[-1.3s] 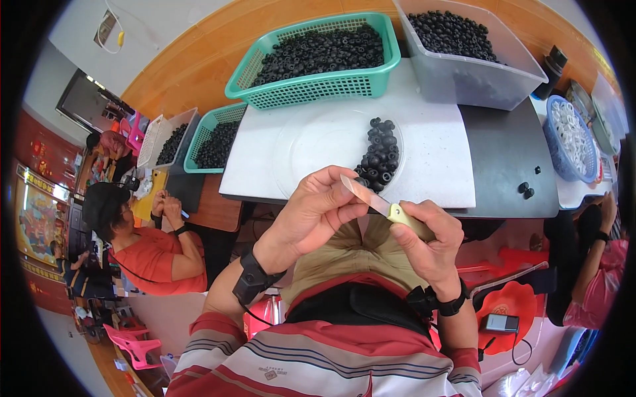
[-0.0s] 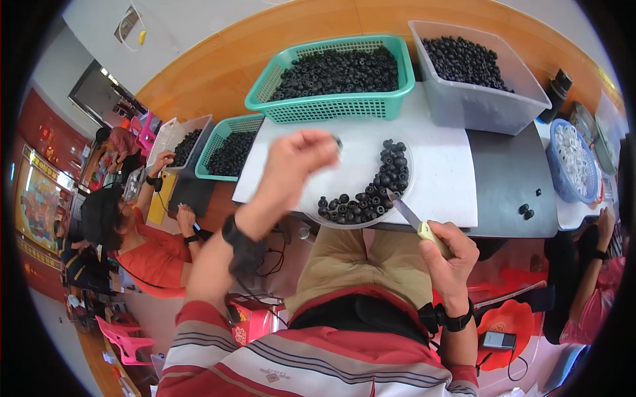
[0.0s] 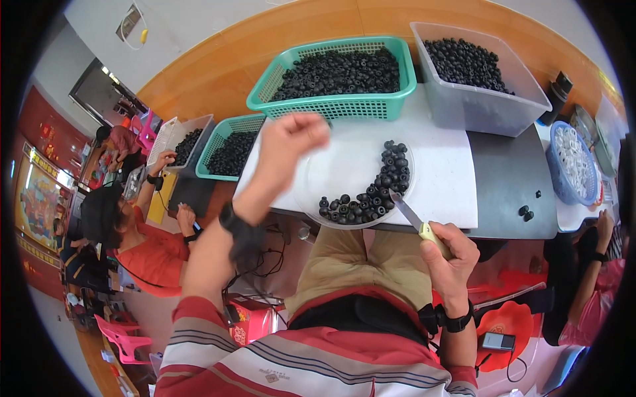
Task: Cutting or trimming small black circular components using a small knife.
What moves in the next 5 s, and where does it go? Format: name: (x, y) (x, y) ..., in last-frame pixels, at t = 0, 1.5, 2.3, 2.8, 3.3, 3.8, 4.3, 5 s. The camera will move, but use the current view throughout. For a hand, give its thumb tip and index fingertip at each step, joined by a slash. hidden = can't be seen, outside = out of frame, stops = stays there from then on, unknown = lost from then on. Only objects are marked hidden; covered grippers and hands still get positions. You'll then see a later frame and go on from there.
small knife with pale yellow handle: (422, 228) (427, 229) (395, 218) (396, 221) (422, 202) (401, 229) (413, 205) (424, 207)
small black round component: hidden (363, 187) (359, 182) (367, 191) (369, 219) (371, 206) (366, 217) (368, 194)
left hand: (322, 130)/(321, 121) (357, 189)/(362, 182) (346, 183)/(357, 175) (352, 192)/(365, 183) (357, 216)/(369, 211) (360, 208)/(368, 200) (354, 215)/(363, 205) (357, 193)/(364, 185)
right hand: (420, 245)/(428, 228) (425, 244)/(433, 229) (395, 234)/(404, 217) (394, 238)/(406, 217) (416, 222)/(424, 208) (401, 245)/(411, 222) (414, 223)/(422, 205) (423, 223)/(428, 209)

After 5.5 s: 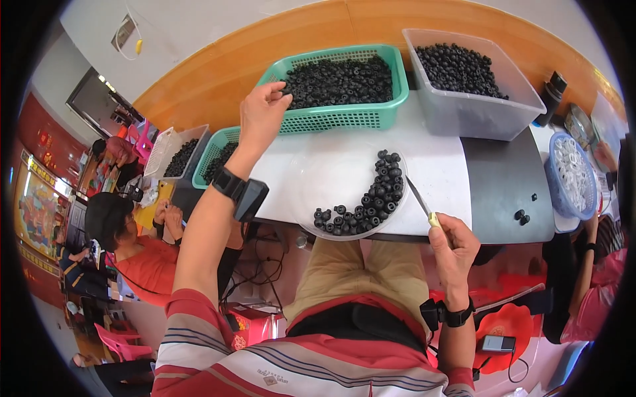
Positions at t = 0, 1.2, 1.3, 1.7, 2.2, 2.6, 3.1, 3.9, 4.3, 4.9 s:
small knife with pale yellow handle: (429, 215) (431, 217) (431, 217) (431, 216) (417, 213) (413, 214) (407, 216) (413, 212) (419, 213) (427, 215)
left hand: (287, 95)/(281, 88) (375, 157)/(377, 149) (375, 154)/(379, 146) (383, 156)/(384, 151) (373, 162)/(376, 156) (367, 161)/(369, 153) (363, 162)/(364, 155) (366, 165)/(366, 158) (370, 164)/(371, 157) (365, 174)/(366, 165)
right hand: (431, 229)/(435, 219) (431, 231)/(434, 219) (431, 230)/(434, 219) (431, 231)/(434, 219) (422, 228)/(424, 214) (418, 227)/(419, 213) (414, 229)/(415, 215) (415, 226)/(420, 212) (422, 227)/(425, 214) (429, 228)/(431, 216)

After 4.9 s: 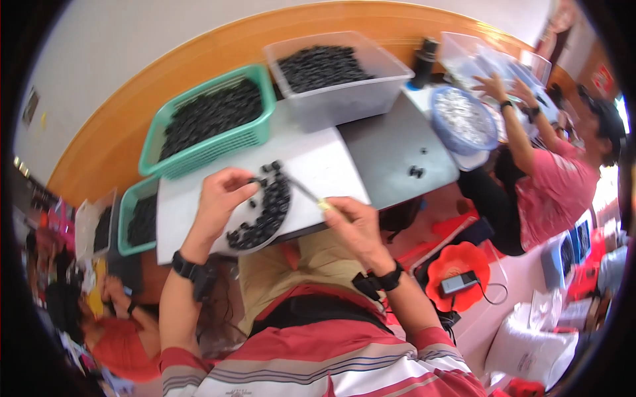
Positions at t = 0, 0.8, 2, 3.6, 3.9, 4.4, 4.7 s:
small knife with pale yellow handle: (321, 203) (290, 218) (295, 222) (345, 219) (346, 215) (321, 209) (305, 209)
small black round component: (253, 181) (254, 199) (258, 221) hidden hidden hidden hidden
left hand: (254, 189)/(252, 181) (245, 207)/(252, 194) (248, 223)/(257, 213) (261, 186)/(262, 178) (261, 184)/(264, 178) (255, 185)/(260, 179) (253, 191)/(266, 186)
right hand: (326, 213)/(325, 203) (297, 231)/(298, 212) (301, 239)/(301, 217) (350, 234)/(351, 220) (349, 230)/(350, 216) (325, 223)/(325, 209) (309, 223)/(310, 208)

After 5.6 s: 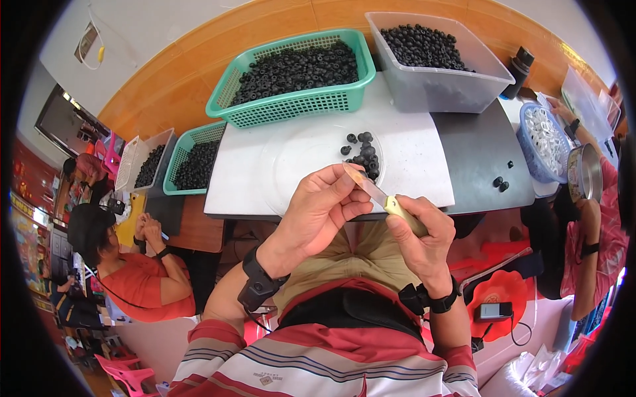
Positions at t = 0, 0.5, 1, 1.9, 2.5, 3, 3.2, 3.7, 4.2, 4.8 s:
small knife with pale yellow handle: (388, 202) (387, 206) (410, 188) (430, 208) (434, 212) (402, 205) (390, 205) (382, 207) (405, 184) (431, 203)
small black round component: hidden hidden hidden (352, 140) (344, 151) (350, 166) (352, 175) (351, 183) (335, 193) hidden
left hand: (345, 172)/(362, 170) (348, 181)/(361, 174) (342, 176)/(356, 175) (347, 145)/(346, 136) (342, 157)/(345, 148) (342, 167)/(345, 159) (342, 174)/(346, 165) (341, 182)/(349, 175) (323, 194)/(331, 187) (276, 83)/(268, 76)
right hand: (388, 220)/(399, 199) (389, 223)/(400, 201) (409, 205)/(415, 190) (432, 224)/(434, 209) (434, 227)/(437, 214) (403, 223)/(409, 206) (391, 223)/(396, 205) (381, 224)/(389, 205) (406, 200)/(410, 187) (430, 218)/(433, 204)

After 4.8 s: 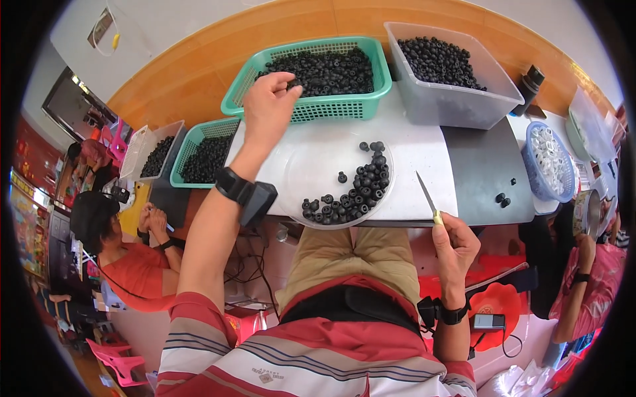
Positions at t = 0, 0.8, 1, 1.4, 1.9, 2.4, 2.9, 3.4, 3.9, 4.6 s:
small knife with pale yellow handle: (436, 214) (436, 220) (426, 215) (408, 206) (397, 204) (404, 198) (404, 208) (400, 211) (424, 192) (429, 205)
small black round component: (364, 146) (361, 150) (365, 154) (365, 168) (371, 178) (379, 193) (373, 180) (375, 183) (370, 186) hidden
left hand: (297, 87)/(289, 79) (360, 157)/(362, 146) (365, 160)/(366, 154) (356, 161)/(363, 157) (358, 170)/(369, 173) (365, 187)/(376, 190) (360, 175)/(373, 180) (360, 183)/(370, 179) (355, 177)/(367, 185) (301, 71)/(293, 65)
right hand: (435, 228)/(438, 215) (436, 234)/(439, 221) (426, 230)/(430, 216) (409, 222)/(412, 208) (396, 221)/(404, 204) (398, 219)/(408, 202) (405, 223)/(414, 206) (398, 226)/(411, 206) (424, 208)/(429, 196) (428, 220)/(433, 207)

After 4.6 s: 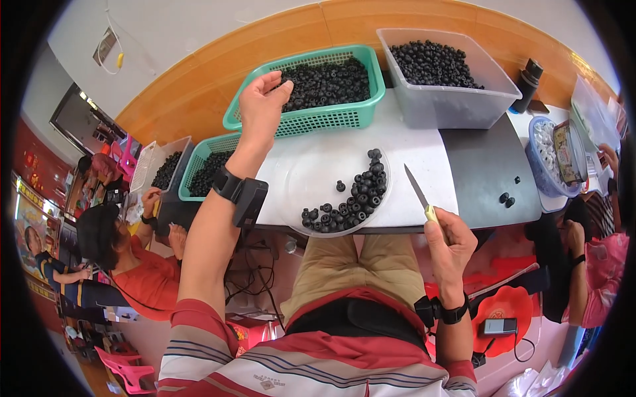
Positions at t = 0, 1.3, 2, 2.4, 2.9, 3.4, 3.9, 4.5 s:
small knife with pale yellow handle: (427, 208) (427, 210) (401, 206) (390, 210) (391, 212) (395, 214) (394, 215) (415, 208)
small black round component: hidden (364, 154) (364, 176) (368, 181) (367, 187) (364, 191) (362, 187) (359, 183)
left hand: (293, 84)/(286, 78) (363, 158)/(365, 154) (353, 173)/(358, 170) (352, 178)/(362, 177) (354, 188)/(367, 181) (349, 188)/(365, 185) (350, 191)/(361, 187) (344, 175)/(356, 176)
right hand: (427, 224)/(432, 211) (427, 226)/(432, 211) (403, 221)/(408, 206) (390, 228)/(399, 209) (392, 229)/(403, 210) (395, 232)/(405, 211) (398, 227)/(408, 208) (414, 225)/(422, 210)

